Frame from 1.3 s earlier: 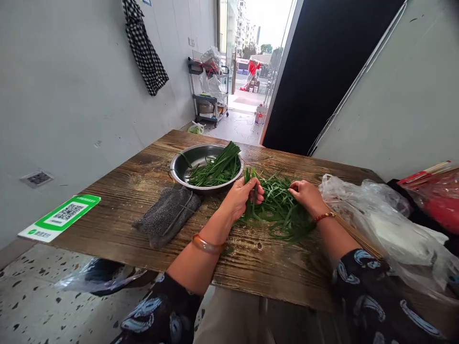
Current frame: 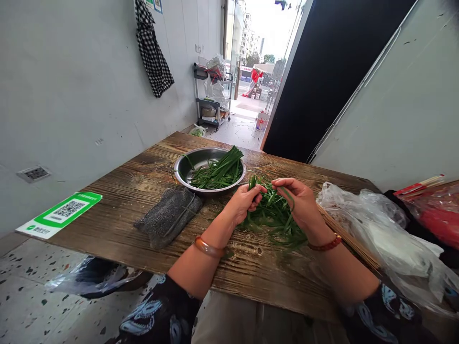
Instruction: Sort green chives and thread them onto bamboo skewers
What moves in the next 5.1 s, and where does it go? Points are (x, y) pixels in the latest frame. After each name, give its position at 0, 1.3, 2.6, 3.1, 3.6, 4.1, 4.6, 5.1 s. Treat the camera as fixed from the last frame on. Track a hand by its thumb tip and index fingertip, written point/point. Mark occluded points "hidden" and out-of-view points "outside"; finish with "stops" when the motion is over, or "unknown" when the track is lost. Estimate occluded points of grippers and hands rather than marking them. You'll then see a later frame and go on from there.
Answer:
small bunch of green chives: (252, 189) (240, 182) (244, 182) (244, 182) (246, 182) (245, 182) (245, 183) (249, 184)
loose pile of green chives: (276, 214) (276, 214) (276, 214) (276, 214) (276, 214) (283, 203) (278, 210) (278, 210)
left hand: (265, 185)/(265, 193) (256, 179)/(249, 182) (254, 181)/(255, 187) (254, 180)/(255, 185) (255, 180)/(255, 185) (256, 180)/(255, 186) (256, 181)/(256, 185) (260, 182)/(259, 188)
right hand: (277, 188)/(276, 186) (276, 185)/(272, 186) (281, 184)/(281, 185) (290, 182)/(286, 184) (282, 195)/(278, 185) (300, 177)/(300, 173) (304, 199)/(299, 198) (288, 195)/(285, 194)

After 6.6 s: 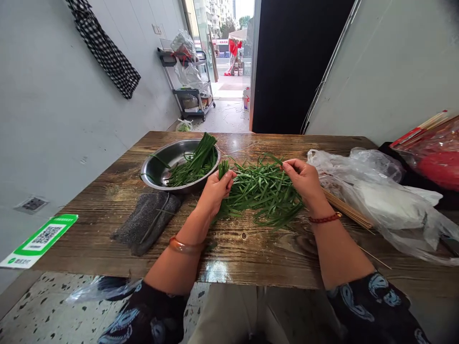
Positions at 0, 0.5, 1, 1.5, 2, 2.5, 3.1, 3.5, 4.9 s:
small bunch of green chives: (223, 174) (224, 174) (230, 176) (236, 177) (214, 169) (199, 164) (233, 184) (215, 171) (222, 176)
loose pile of green chives: (264, 190) (264, 190) (264, 190) (264, 190) (259, 191) (254, 191) (261, 190) (254, 192) (254, 192)
left hand: (235, 171)/(235, 177) (236, 171)/(236, 178) (242, 173)/(242, 180) (249, 177)/(248, 185) (227, 164)/(227, 172) (212, 161)/(215, 167) (239, 188)/(238, 189) (228, 172)/(226, 178) (232, 174)/(235, 177)
right hand: (283, 166)/(280, 167) (285, 186)/(278, 185) (268, 173)/(271, 172) (270, 180)/(265, 180) (288, 186)/(282, 186) (275, 172)/(273, 172) (271, 174)/(271, 161) (252, 190)/(247, 189) (258, 183)/(254, 177)

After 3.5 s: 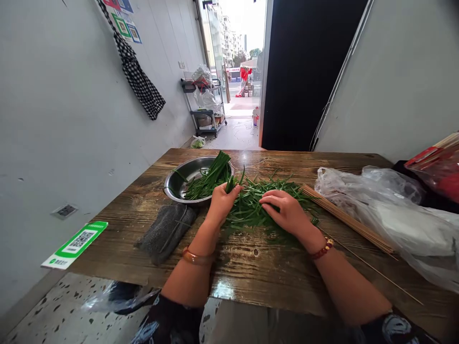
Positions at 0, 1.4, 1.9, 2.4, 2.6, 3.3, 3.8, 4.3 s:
small bunch of green chives: (231, 185) (237, 190) (244, 194) (244, 193) (251, 197) (212, 180) (231, 189) (240, 194)
left hand: (243, 187)/(240, 193) (247, 189)/(249, 192) (254, 194)/(251, 203) (258, 197)/(258, 194) (266, 204)/(266, 197) (216, 174)/(221, 182) (246, 185)/(245, 190) (258, 195)/(257, 196)
right hand: (265, 205)/(260, 203) (271, 199)/(266, 192) (269, 201)/(262, 196) (269, 196)/(267, 194) (262, 204)/(261, 204) (254, 222)/(246, 219) (269, 197)/(257, 197) (266, 201)/(254, 201)

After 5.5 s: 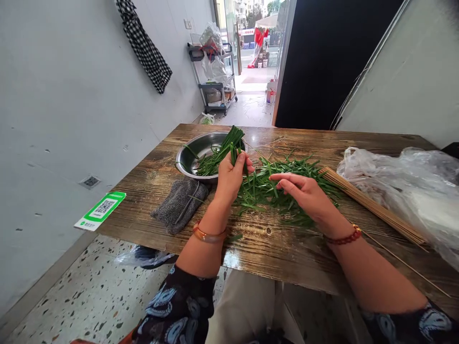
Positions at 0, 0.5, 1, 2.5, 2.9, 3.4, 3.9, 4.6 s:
small bunch of green chives: (235, 158) (268, 177) (233, 157) (239, 161) (259, 169) (259, 170) (256, 168) (254, 169)
left hand: (246, 152)/(248, 158) (279, 184)/(284, 175) (242, 152)/(247, 158) (255, 157)/(255, 163) (274, 167)/(270, 177) (278, 173)/(269, 174) (273, 165)/(270, 175) (271, 165)/(267, 174)
right hand: (278, 183)/(269, 180) (295, 168)/(274, 168) (255, 209)/(249, 194) (274, 190)/(267, 192) (273, 189)/(269, 189) (321, 160)/(318, 161) (305, 174)/(298, 172) (282, 187)/(276, 187)

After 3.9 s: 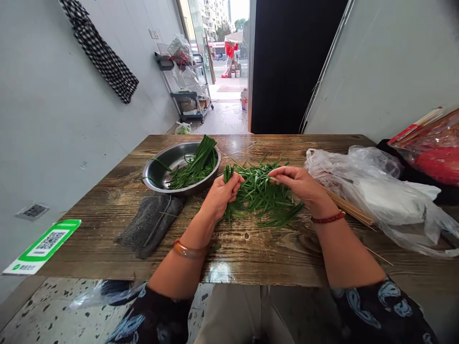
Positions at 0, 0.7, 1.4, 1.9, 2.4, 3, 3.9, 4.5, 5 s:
left hand: (243, 173)/(243, 183) (241, 173)/(240, 182) (241, 175)/(246, 181) (234, 170)/(236, 179) unknown
right hand: (274, 178)/(269, 177) (257, 193)/(251, 194) (253, 191)/(255, 190) (268, 175)/(264, 173) (265, 186)/(264, 187) (261, 181)/(261, 181) (277, 171)/(273, 172) (271, 179)/(268, 177) (278, 166)/(277, 169)

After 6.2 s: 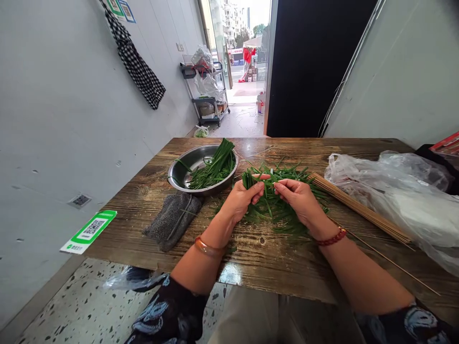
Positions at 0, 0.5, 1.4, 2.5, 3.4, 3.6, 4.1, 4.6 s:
small bunch of green chives: (249, 183) (254, 183) (259, 186) (244, 178) (240, 177) (240, 177) (242, 177) (246, 179)
left hand: (267, 183)/(270, 180) (264, 184)/(265, 189) (269, 189)/(265, 201) (257, 175)/(259, 180) (253, 174)/(255, 179) (253, 173)/(254, 178) (255, 175)/(252, 179) (260, 176)/(261, 182)
right hand: (273, 184)/(273, 189) (275, 188)/(273, 190) (275, 188)/(275, 179) (287, 183)/(285, 183) (305, 179)/(299, 169) (320, 172)/(316, 157) (273, 199)/(270, 196) (275, 185)/(276, 186)

